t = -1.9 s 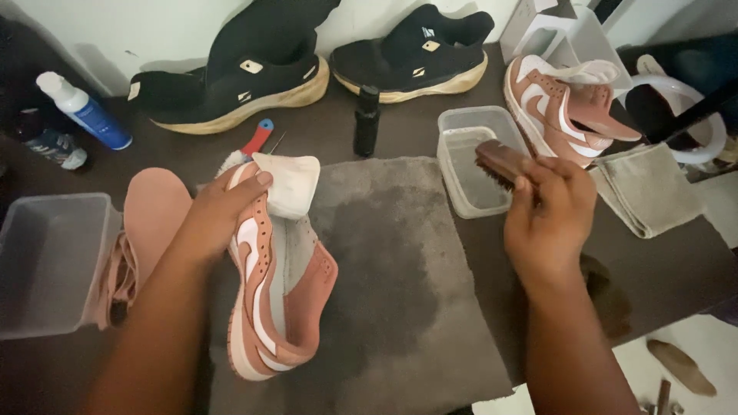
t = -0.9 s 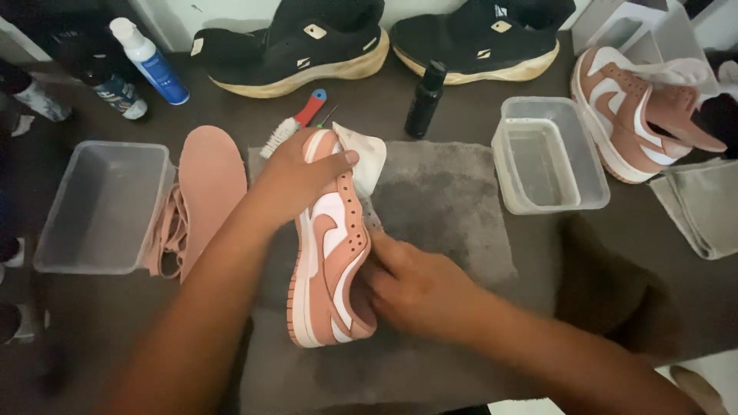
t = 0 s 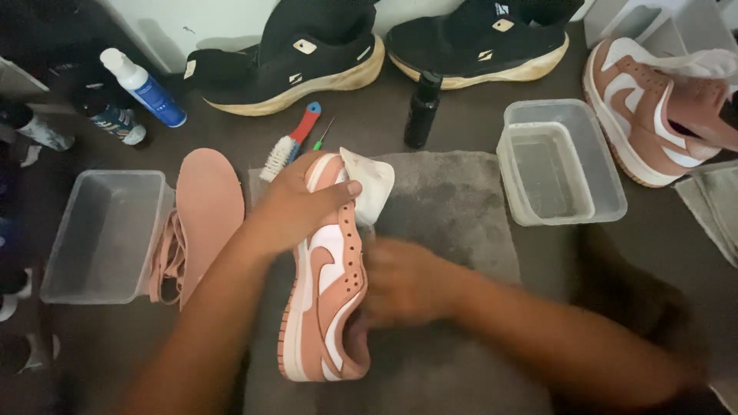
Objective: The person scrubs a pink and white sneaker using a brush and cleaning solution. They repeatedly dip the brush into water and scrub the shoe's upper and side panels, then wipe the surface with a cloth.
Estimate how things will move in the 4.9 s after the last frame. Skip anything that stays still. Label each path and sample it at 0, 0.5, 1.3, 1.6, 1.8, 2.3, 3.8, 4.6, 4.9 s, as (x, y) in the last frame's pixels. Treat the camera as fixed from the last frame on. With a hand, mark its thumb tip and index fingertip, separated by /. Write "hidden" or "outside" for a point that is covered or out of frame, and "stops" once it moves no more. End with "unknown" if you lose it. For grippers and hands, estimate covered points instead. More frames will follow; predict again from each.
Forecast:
pink and white sneaker: (326, 272) (327, 273) (320, 275) (314, 276) (313, 276) (319, 281) (322, 284) (317, 284) (314, 285)
wooden shoe brush: hidden hidden hidden hidden (364, 295) hidden hidden hidden (368, 322)
left hand: (355, 183)/(346, 166) (358, 187)/(350, 167) (341, 170)/(343, 163) (332, 165)/(343, 164) (324, 163)/(345, 167) (331, 167)/(347, 172) (340, 180)/(348, 171) stops
right hand: (354, 327)/(343, 303) (353, 312)/(351, 306) (350, 354)/(355, 343) (354, 363)/(340, 331) (360, 394)/(342, 351) (375, 411)/(352, 372) (379, 353)/(375, 332) (369, 386)/(357, 351) outside/(351, 386)

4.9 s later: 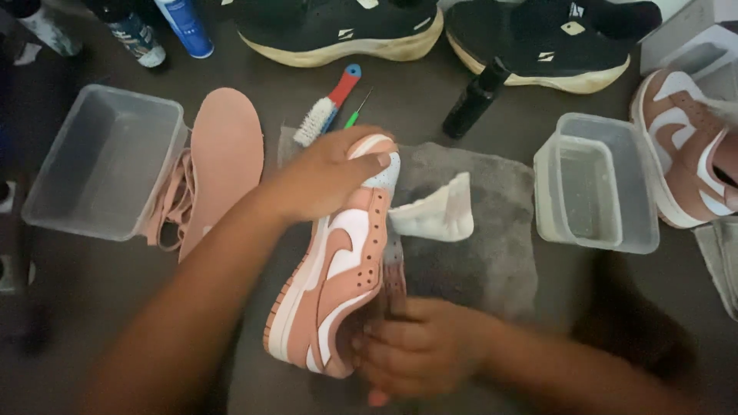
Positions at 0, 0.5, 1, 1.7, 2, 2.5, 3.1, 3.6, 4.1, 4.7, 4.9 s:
wooden shoe brush: (383, 309) (392, 294) (403, 277) (409, 253) (405, 278) (396, 304) (412, 267) (405, 292) (399, 308) (408, 273) (411, 266)
left hand: (385, 154)/(393, 141) (386, 160)/(394, 160) (385, 155)/(394, 147) (386, 157)/(387, 164) (388, 159)/(393, 165) (386, 157)/(394, 160) (389, 160)/(391, 168) (396, 163)/(397, 173) (396, 165)/(396, 173) (395, 164)/(404, 168) (396, 165)/(396, 171)
right hand: (364, 407)/(357, 372) (366, 394)/(360, 366) (375, 326)/(401, 261) (411, 277)/(393, 242) (409, 297)/(397, 280) (399, 337)/(365, 309) (413, 284)/(415, 268) (406, 321)/(433, 312) (398, 338)/(388, 320) (406, 293)/(421, 280) (406, 287)/(410, 260)

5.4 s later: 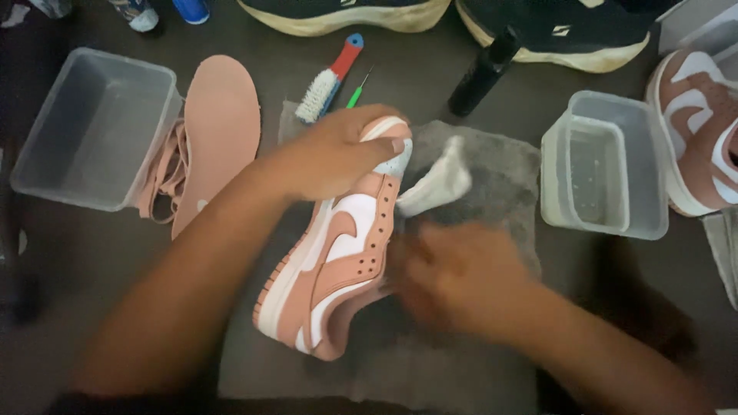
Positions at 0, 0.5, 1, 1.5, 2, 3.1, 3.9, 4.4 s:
wooden shoe brush: (404, 265) (396, 280) (390, 291) (399, 278) (412, 249) (423, 268) (432, 240) (434, 236)
right hand: (397, 275)/(413, 266) (391, 312)/(410, 301) (385, 320)/(409, 308) (402, 303)/(427, 291) (411, 263)/(435, 264) (431, 291)/(390, 271) (449, 274)/(404, 242) (453, 264)/(416, 225)

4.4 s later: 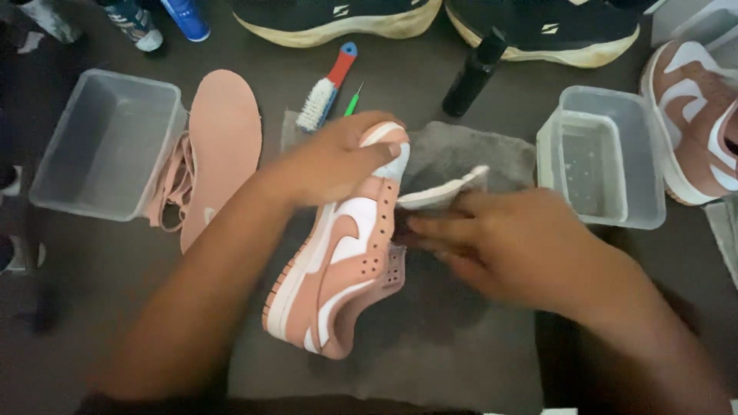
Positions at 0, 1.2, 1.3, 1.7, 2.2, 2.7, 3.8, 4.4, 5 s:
pink and white sneaker: (340, 244) (344, 242) (336, 245) (336, 247) (326, 245) (319, 230) (319, 224) (323, 222) (324, 227)
wooden shoe brush: (429, 233) (414, 240) (393, 287) (403, 260) (433, 284) (566, 183) (450, 234) stops
dark olive cloth: (620, 242) (620, 242) (620, 242) (620, 242) (620, 242) (620, 242) (647, 301) (571, 345) hidden
left hand: (394, 145)/(399, 152) (397, 143)/(402, 133) (394, 147)/(396, 153) (391, 148)/(402, 144) (381, 142)/(396, 134) (351, 114)/(373, 115) (344, 109)/(365, 105) (345, 106)/(365, 108) (351, 117)/(364, 103)
right hand: (448, 260)/(411, 223) (410, 264)/(408, 229) (387, 318)/(379, 297) (402, 280)/(423, 262) (447, 313)/(399, 265) (565, 214)/(617, 162) (630, 294)/(673, 272) (578, 357)/(595, 328) (367, 243)/(364, 234)

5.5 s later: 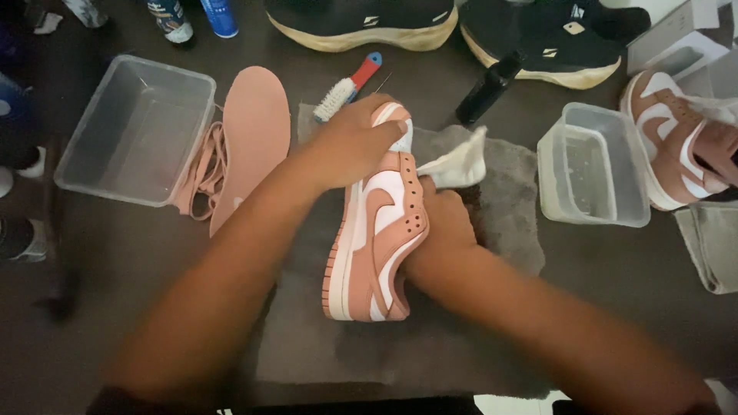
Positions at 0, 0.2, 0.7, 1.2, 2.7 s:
left hand: (401, 126)/(400, 108) (403, 126)/(407, 110) (419, 133)/(420, 117) (422, 129)/(419, 113) (433, 140)/(427, 117)
right hand: (387, 228)/(398, 213) (375, 224)/(391, 208) (398, 246)/(408, 256) (404, 256)/(402, 259) (417, 241)/(420, 237)

